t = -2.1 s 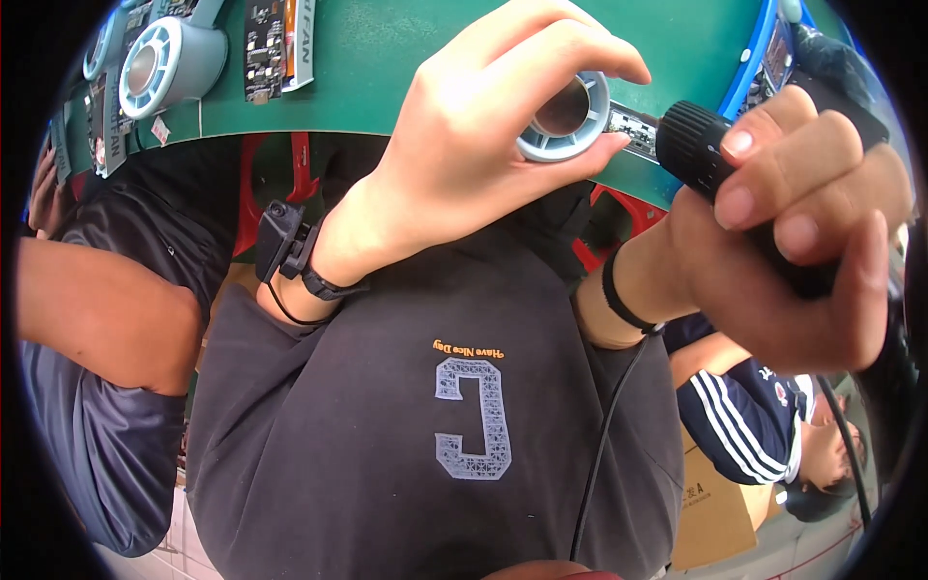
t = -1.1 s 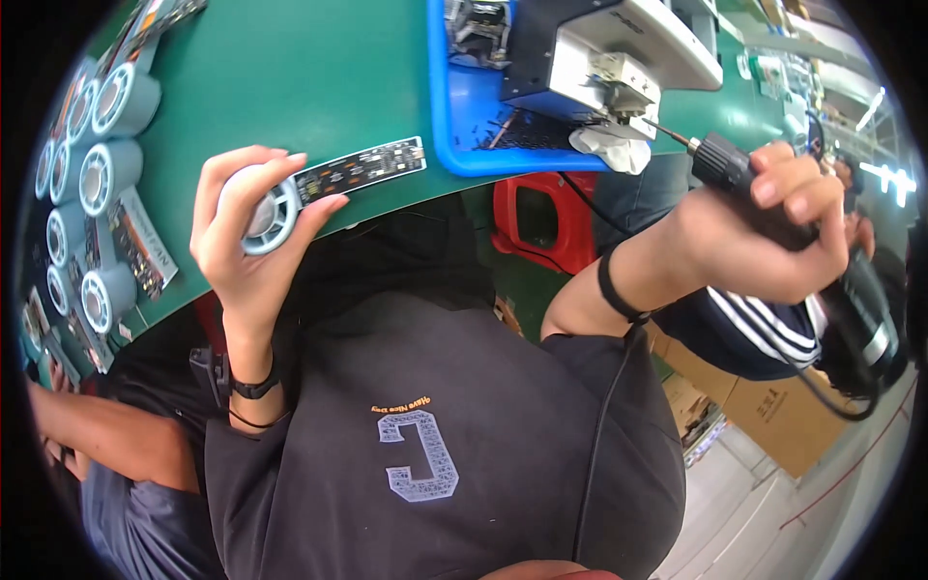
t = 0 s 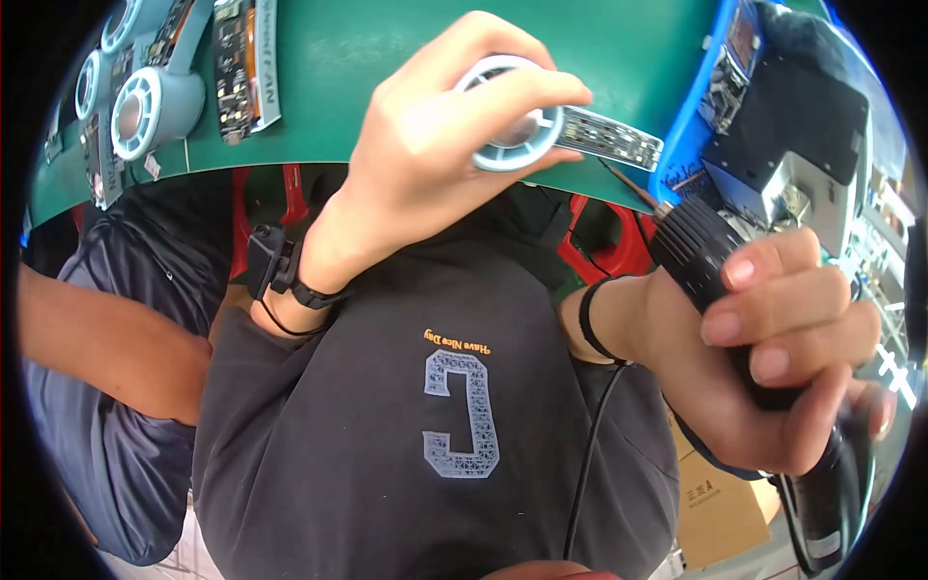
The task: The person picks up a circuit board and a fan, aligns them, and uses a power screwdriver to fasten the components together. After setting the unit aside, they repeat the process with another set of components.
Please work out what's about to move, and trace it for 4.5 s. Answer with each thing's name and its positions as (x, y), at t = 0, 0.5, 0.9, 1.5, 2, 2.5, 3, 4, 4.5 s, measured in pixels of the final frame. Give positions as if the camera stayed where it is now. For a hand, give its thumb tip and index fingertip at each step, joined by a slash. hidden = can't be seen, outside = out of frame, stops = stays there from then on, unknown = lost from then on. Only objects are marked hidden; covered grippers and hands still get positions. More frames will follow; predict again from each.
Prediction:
black electric screwdriver: (776, 370) (755, 317) (757, 318) (742, 307) (738, 316) (750, 313) (737, 298) (760, 319) (772, 426)
light blue handheld fan with circuit board: (558, 126) (555, 127) (555, 126) (549, 125) (549, 124) (546, 128) (547, 128) (547, 9) (547, 9)
left hand: (560, 146)/(593, 92) (557, 151)/(594, 99) (549, 115)/(589, 87) (537, 78)/(573, 76) (537, 77)/(570, 83) (555, 83)/(583, 91) (552, 99)/(580, 94) outside outside
right hand: (829, 423)/(813, 412) (822, 372)/(888, 353) (829, 321)/(879, 289) (810, 356)/(844, 371) (812, 352)/(854, 360) (822, 319)/(865, 321) (767, 295)/(851, 339) (743, 294)/(817, 244) (773, 477)/(828, 426)

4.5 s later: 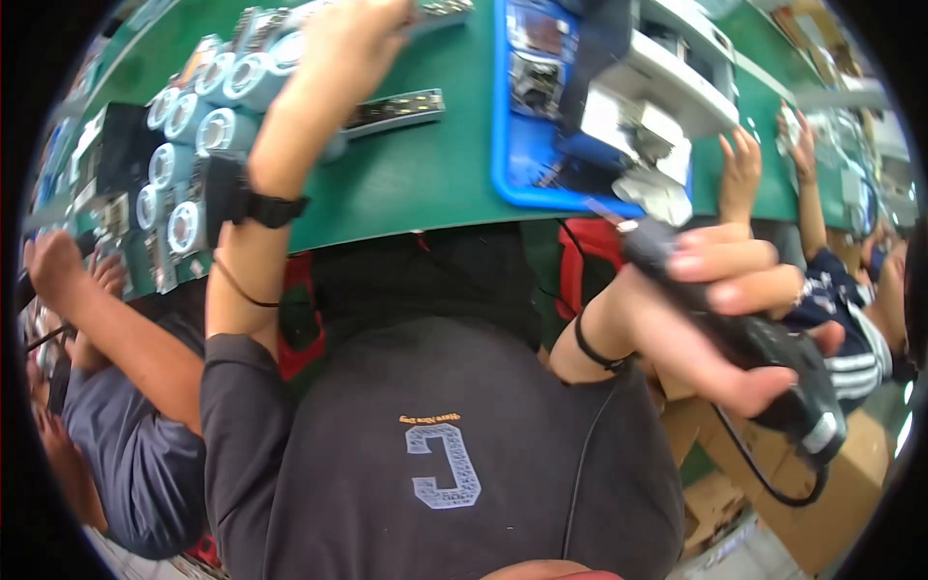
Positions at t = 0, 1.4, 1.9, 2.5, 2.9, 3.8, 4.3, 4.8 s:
black electric screwdriver: (740, 331) (618, 193) (534, 138) (510, 125) (528, 107) (756, 153) (608, 228) (528, 180)
light blue handheld fan with circuit board: (384, 20) (366, 191) (370, 190) (373, 191) (374, 189) (387, 182) (379, 187) (369, 190)
left hand: (392, 29)/(397, 7) (400, 200)/(391, 178) (401, 200)/(386, 180) (406, 195)/(389, 177) (408, 193)/(391, 174) (395, 198)/(388, 176) (397, 202)/(387, 176) (405, 200)/(393, 173)
right hand: (791, 397)/(820, 276) (735, 276)/(652, 100) (616, 184)/(520, 86) (555, 195)/(504, 73) (610, 147)/(519, 29) (841, 228)/(786, 140) (692, 329)/(678, 117) (582, 259)/(535, 63)

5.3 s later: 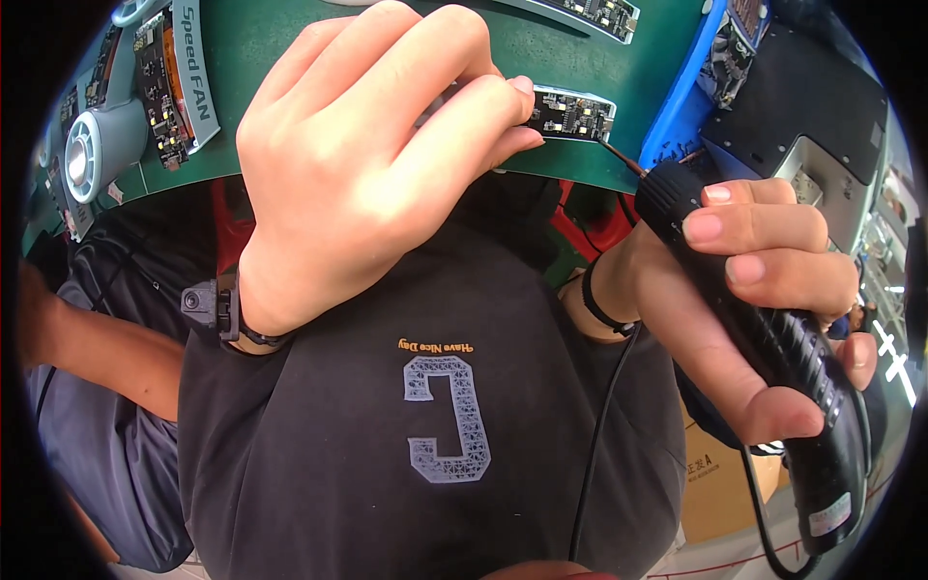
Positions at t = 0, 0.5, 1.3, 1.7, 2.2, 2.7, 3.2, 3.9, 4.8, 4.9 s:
black electric screwdriver: (768, 331) (795, 331) (861, 313) (778, 397) (799, 359) (781, 345) (732, 363) (743, 193) (734, 352) (742, 362)
light blue handheld fan with circuit board: (464, 107) (504, 102) (512, 115) (512, 117) (518, 115) (502, 117) (499, 111) (471, 157) (431, 55) (431, 55)
left hand: (510, 122)/(524, 89) (510, 124)/(530, 92) (507, 117)/(555, 84) (498, 121)/(490, 20) (505, 124)/(495, 36) (501, 143)/(507, 46) (496, 210)/(507, 181) (482, 218)/(479, 224) (569, 249)/(605, 236) (599, 240)/(641, 228)
right hand: (757, 479)/(865, 366) (804, 476)/(880, 386) (874, 390)/(872, 298) (787, 534)/(884, 413) unknown

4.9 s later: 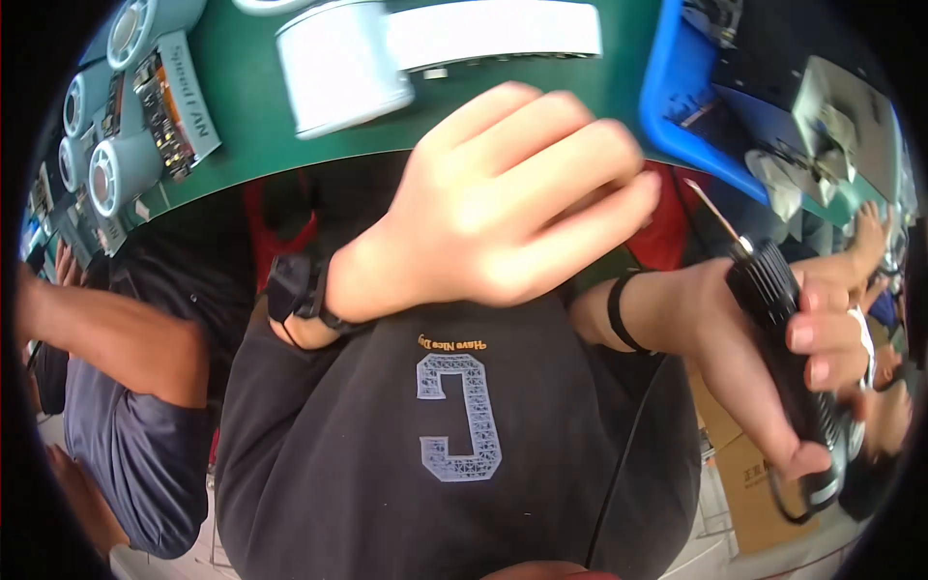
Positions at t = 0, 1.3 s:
black electric screwdriver: (790, 355) (611, 290)
light blue handheld fan with circuit board: (399, 48) (444, 49)
left hand: (605, 217)/(645, 192) (401, 89)/(402, 35)
right hand: (818, 482)/(861, 369) outside

